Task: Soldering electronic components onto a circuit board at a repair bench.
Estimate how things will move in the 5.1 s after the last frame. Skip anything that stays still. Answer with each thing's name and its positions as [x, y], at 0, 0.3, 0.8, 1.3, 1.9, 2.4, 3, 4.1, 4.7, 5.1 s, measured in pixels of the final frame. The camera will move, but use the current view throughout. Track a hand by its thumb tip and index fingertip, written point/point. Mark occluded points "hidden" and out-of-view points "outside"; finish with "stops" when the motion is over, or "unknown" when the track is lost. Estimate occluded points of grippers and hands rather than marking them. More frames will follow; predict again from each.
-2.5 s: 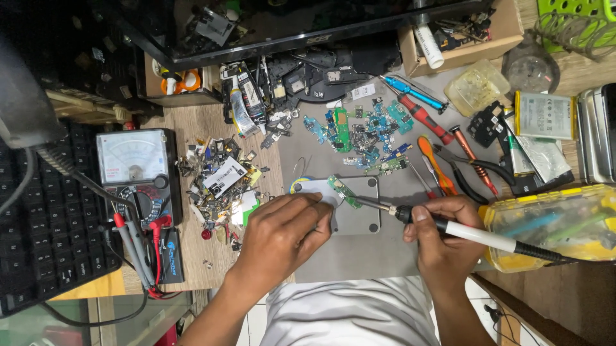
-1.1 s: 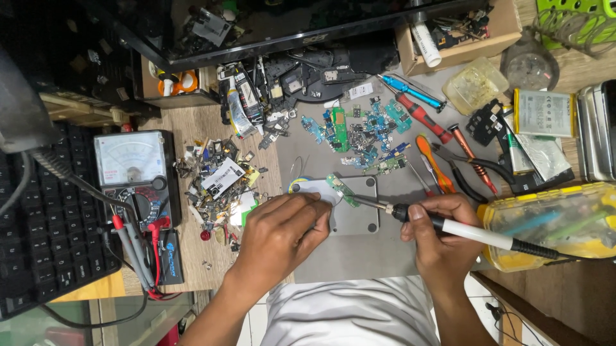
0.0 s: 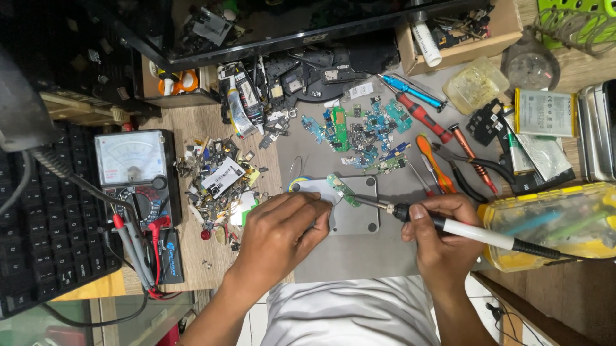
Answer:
soldering iron with black and white handle: [445, 225] [445, 225] [444, 225] [443, 225] [453, 228] [453, 226] [465, 225] [459, 199] [460, 198] [459, 188]
small narrow green circuit board: [343, 190] [343, 190] [343, 190] [343, 190] [343, 190] [343, 190] [342, 191] [349, 203] stops
thin silver solder wire: [334, 205] [335, 205] [334, 205] [333, 206] [315, 200] [320, 203] hidden [322, 208] [328, 206] [330, 206]
left hand: [324, 209]/[324, 214] [323, 209]/[323, 213] [321, 211]/[321, 214] [321, 211]/[321, 214] [312, 220]/[308, 201] [322, 213]/[311, 205] [353, 205]/[328, 179] [316, 212]/[318, 208] [320, 209]/[325, 207] [321, 208]/[326, 209]
right hand: [416, 207]/[426, 208] [415, 207]/[424, 208] [414, 207]/[424, 209] [415, 206]/[424, 210] [425, 207]/[431, 211] [425, 207]/[432, 209] [441, 206]/[439, 198] [442, 185]/[439, 194] [431, 185]/[434, 183] [448, 180]/[432, 177]

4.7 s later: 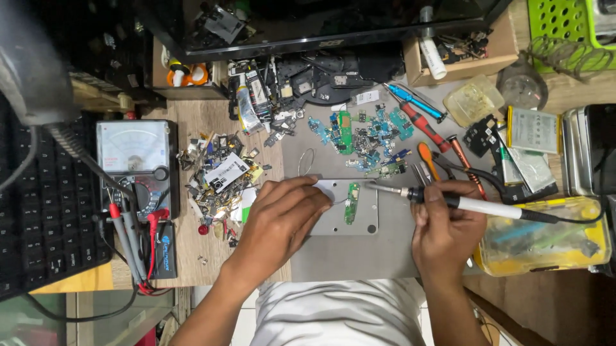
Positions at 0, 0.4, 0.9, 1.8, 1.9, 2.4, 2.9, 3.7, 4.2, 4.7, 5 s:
right hand: [431, 189]/[434, 187] [448, 184]/[432, 182] [474, 189]/[447, 186] [462, 185]/[435, 188] [460, 184]/[433, 187] [458, 183]/[433, 188] [459, 183]/[433, 188] [457, 183]/[431, 188] [456, 184]/[438, 194] stops

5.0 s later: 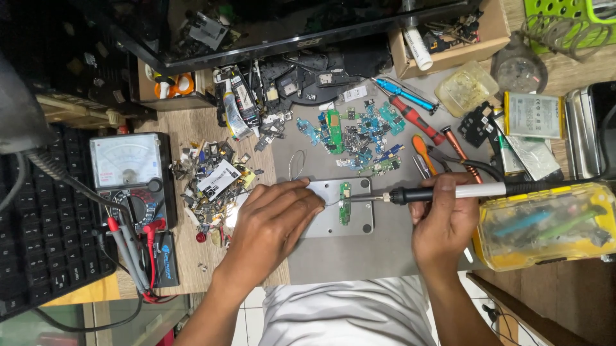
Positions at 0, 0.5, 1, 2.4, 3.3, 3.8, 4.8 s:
soldering iron with black and white handle: [455, 191] [456, 192] [457, 191] [470, 195] [498, 207] [515, 208] [514, 211]
left hand: [320, 207]/[320, 205] [320, 207]/[321, 205] [319, 207]/[320, 204] [318, 213]/[316, 212] [345, 220]/[347, 181] [342, 221]/[348, 194] [327, 216]/[316, 197]
right hand: [446, 179]/[429, 189] [445, 179]/[428, 190] [449, 179]/[431, 190] [465, 181]/[442, 193] [507, 198]/[469, 197] [531, 202]/[488, 193] [527, 202]/[487, 197]

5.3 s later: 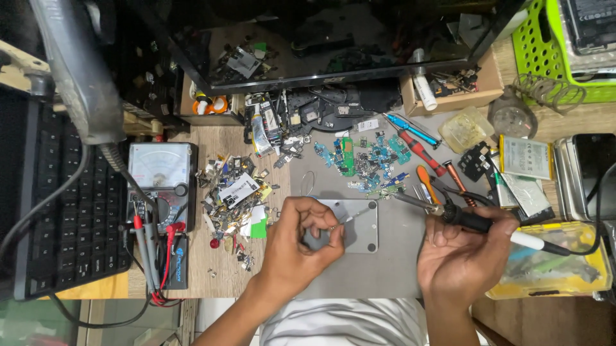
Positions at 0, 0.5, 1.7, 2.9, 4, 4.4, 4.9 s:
soldering iron with black and white handle: [501, 232] [501, 231] [503, 232] [500, 232] [485, 229] [484, 226] [480, 226]
small narrow green circuit board: [348, 218] [342, 215] [343, 222] [344, 227] [349, 235] stops
left hand: [342, 233]/[323, 216] [338, 238]/[318, 234] [338, 244]/[314, 238] [336, 241]/[317, 243] [350, 220]/[349, 223] [338, 225]/[332, 209] [321, 218]/[319, 215]
right hand: [512, 224]/[477, 218] [513, 223]/[476, 218] [516, 225]/[481, 218] [514, 224]/[476, 218] [494, 221]/[463, 216] [493, 219]/[464, 214] [486, 218]/[458, 217]

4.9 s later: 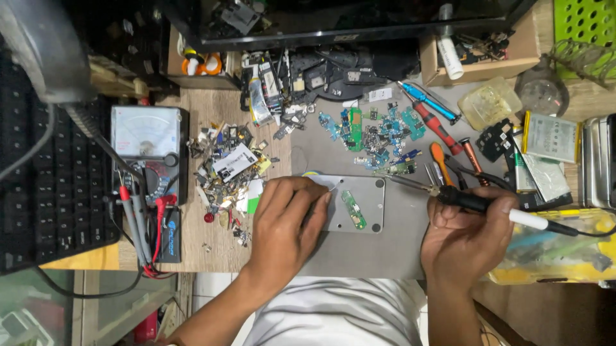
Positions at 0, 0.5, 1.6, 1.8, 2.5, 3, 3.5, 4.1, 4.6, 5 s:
soldering iron with black and white handle: [501, 210] [483, 206] [471, 196] [466, 198] [469, 196] stops
thin silver solder wire: [332, 188] [333, 201] [339, 207] [336, 208] [335, 208] [346, 209] stops
left hand: [326, 197]/[324, 193] [334, 217]/[328, 222] [327, 213]/[320, 223] [327, 214]/[324, 219] [330, 210]/[324, 219] [342, 210]/[334, 218] [344, 212]/[337, 218] [344, 211]/[339, 217] [342, 211]/[331, 218] [337, 209]/[328, 219]
right hand: [509, 202]/[476, 200] [491, 194]/[458, 199] [467, 180]/[446, 195] [463, 180]/[441, 199] [466, 181]/[440, 190] stops

